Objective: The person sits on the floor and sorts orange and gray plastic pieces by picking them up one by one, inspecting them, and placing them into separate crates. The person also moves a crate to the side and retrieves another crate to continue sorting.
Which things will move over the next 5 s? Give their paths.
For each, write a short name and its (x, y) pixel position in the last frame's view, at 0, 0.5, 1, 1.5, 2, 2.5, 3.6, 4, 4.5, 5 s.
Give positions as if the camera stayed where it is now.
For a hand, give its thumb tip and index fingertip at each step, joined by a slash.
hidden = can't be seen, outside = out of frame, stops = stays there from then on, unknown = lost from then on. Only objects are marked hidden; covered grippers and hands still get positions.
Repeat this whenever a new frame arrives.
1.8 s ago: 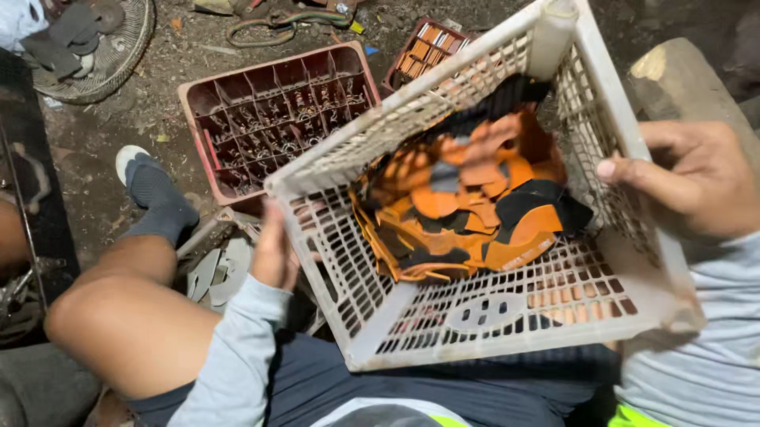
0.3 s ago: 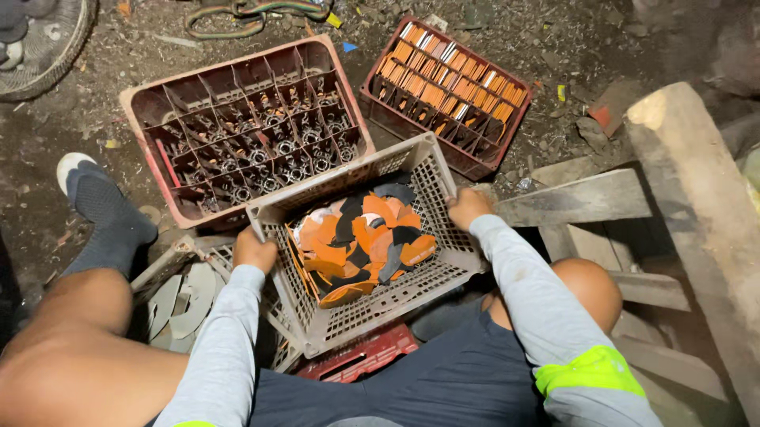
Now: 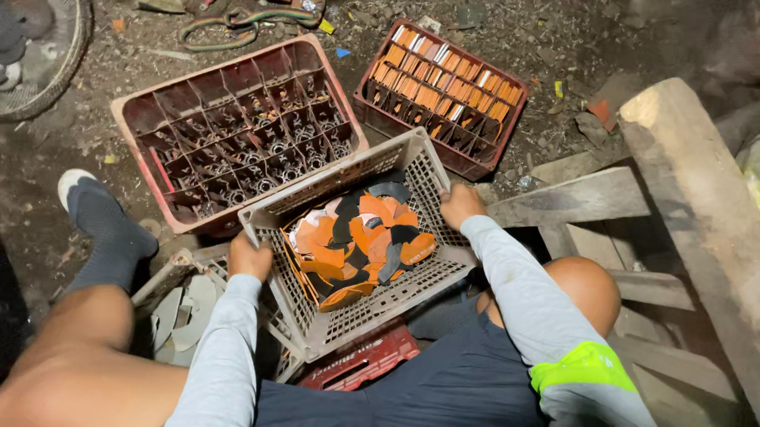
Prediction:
stack of curved orange plastic pieces: hidden hidden hidden hidden (364, 211) (334, 259) (329, 270) (322, 262) (304, 271) (305, 271)
left hand: (266, 242)/(259, 235) (268, 240)/(240, 217) (279, 273)/(283, 251) (294, 247)/(295, 237) (308, 243)/(302, 223) (309, 264)/(333, 257) (305, 262)/(317, 247) (294, 251)/(304, 241) (287, 254)/(295, 243) (284, 251)/(293, 235)
right hand: (442, 193)/(448, 191) (444, 180)/(450, 175) (399, 208)/(405, 206) (378, 214)/(389, 200) (370, 215)/(369, 195) (346, 262)/(345, 219) (339, 257)/(332, 242) (351, 251)/(353, 243) (310, 306)/(308, 276) (319, 304)/(313, 269)

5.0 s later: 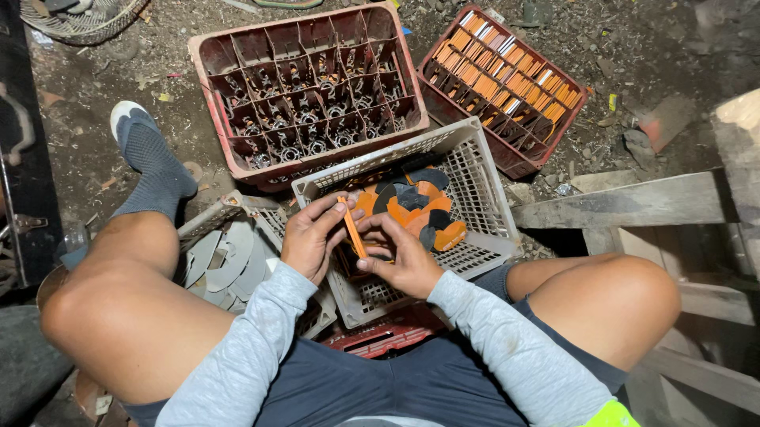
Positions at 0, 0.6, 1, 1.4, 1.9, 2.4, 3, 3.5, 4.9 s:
stack of curved orange plastic pieces: (353, 230) (330, 221) (294, 208) (325, 219) (345, 227) (345, 223) (346, 221) (303, 212) (360, 253)
left hand: (337, 207)/(345, 194) (309, 188)/(321, 177) (276, 182)/(283, 171) (315, 195)/(317, 187) (337, 201)/(339, 195) (333, 199)/(339, 187) (344, 205)/(343, 184) (284, 187)/(289, 176) (364, 237)/(368, 224)
right hand: (361, 264)/(361, 230) (417, 186)/(413, 185) (349, 234)/(365, 219) (368, 219)/(375, 210) (360, 227)/(362, 212) (354, 254)/(351, 207) (353, 251)/(348, 210) (416, 234)/(417, 227) (391, 206)/(398, 208)

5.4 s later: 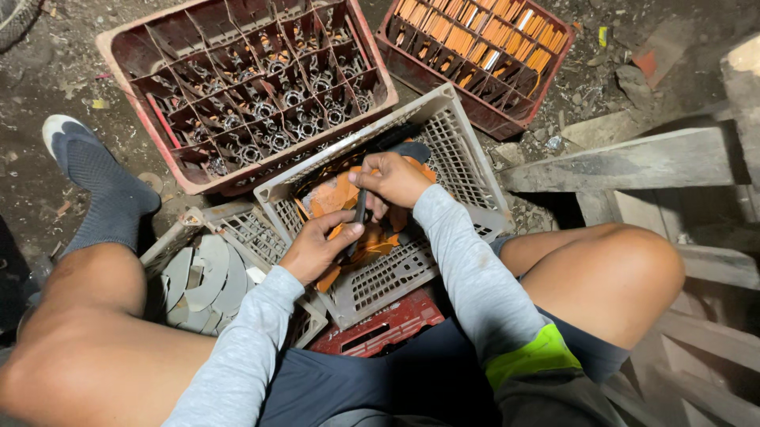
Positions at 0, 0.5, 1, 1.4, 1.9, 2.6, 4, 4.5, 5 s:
stack of curved orange plastic pieces: (331, 261) (306, 247) (314, 249) (314, 247) (315, 238) (313, 250) (306, 249) (309, 253) (285, 244)
stack of curved gray plastic pieces: (356, 221) (313, 198) (334, 211) (333, 210) (329, 197) (338, 197) (337, 205) (321, 213) (301, 191)
left hand: (358, 230)/(360, 219) (309, 199)/(324, 191) (327, 214)/(338, 207) (329, 219)/(337, 207) (324, 212)/(334, 195) (327, 206)/(331, 200) (300, 195)/(306, 189) (293, 197)/(302, 182) (261, 184)/(272, 172)
right hand: (351, 174)/(363, 187) (419, 202)/(425, 203) (403, 162)/(405, 137) (397, 171)/(411, 150) (370, 158)/(390, 159) (359, 219)/(359, 200) (368, 191)/(372, 191) (331, 234)/(329, 212) (318, 225)/(318, 200)

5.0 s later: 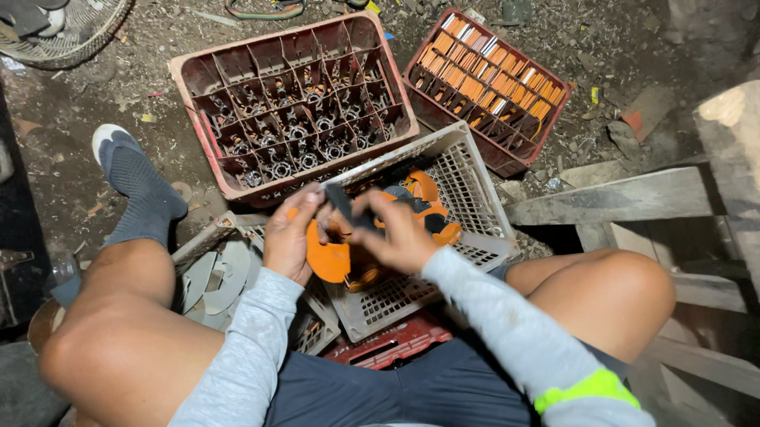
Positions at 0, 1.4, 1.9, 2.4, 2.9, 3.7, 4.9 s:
stack of curved orange plastic pieces: (324, 253) (302, 252) (334, 266) (345, 274) (361, 256) (357, 251) (351, 272)
stack of curved gray plastic pieces: (344, 206) (349, 129) stops
left hand: (311, 197)/(320, 188) (312, 208)/(316, 207) (348, 222)/(349, 220) (350, 222)/(356, 226) (350, 232)/(350, 224) (342, 223)/(345, 212) (354, 226)/(360, 222)
right hand: (357, 237)/(360, 214) (337, 232)/(345, 206) (405, 201)/(410, 199) (391, 260)/(396, 220) (361, 269)/(364, 241) (381, 245)/(370, 232) (367, 266)/(370, 236)

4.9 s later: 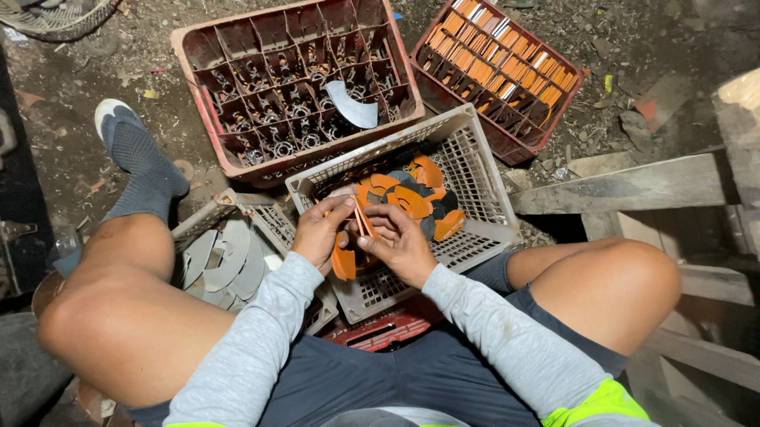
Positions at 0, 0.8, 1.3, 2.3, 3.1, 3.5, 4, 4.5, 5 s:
stack of curved orange plastic pieces: (346, 248) (347, 243) (291, 211) (282, 229) (319, 224) (337, 250) (348, 256) (348, 250) (345, 237)
left hand: (349, 203)/(356, 200) (334, 200)/(348, 195) (266, 174)/(277, 170) (279, 178)/(290, 173) (342, 202)/(343, 196) (353, 201)/(356, 203) (360, 205)/(367, 206) (353, 198)/(359, 190) (337, 203)/(345, 195)
right hand: (361, 242)/(365, 212) (361, 251)/(360, 223) (409, 215)/(415, 189) (335, 251)/(340, 236) (381, 217)/(376, 216) (431, 187)/(436, 192) (384, 219)/(390, 198) (376, 226)/(382, 212) (384, 219)/(392, 208)

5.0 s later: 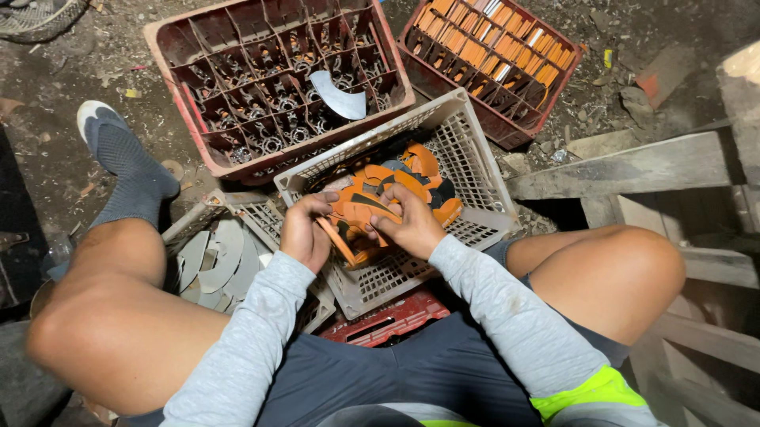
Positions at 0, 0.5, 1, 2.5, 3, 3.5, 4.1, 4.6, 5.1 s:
stack of curved orange plastic pieces: (335, 238) (353, 228) (348, 229) (349, 220) (336, 212) (330, 98) (335, 107) stops
left hand: (325, 204)/(332, 195) (342, 204)/(348, 199) (331, 197)/(341, 178) (330, 196)/(346, 179) (320, 186)/(329, 171) (271, 169)/(274, 157) (277, 173)/(281, 164) (299, 184)/(300, 176) (304, 189)/(304, 182)
right hand: (373, 219)/(381, 207) (384, 200)/(388, 206) (353, 231)/(348, 213) (351, 258)/(360, 233) (345, 246)/(354, 222) (348, 124)/(344, 98) (377, 155)/(390, 168) (327, 205)/(330, 192) (381, 210)/(373, 198)

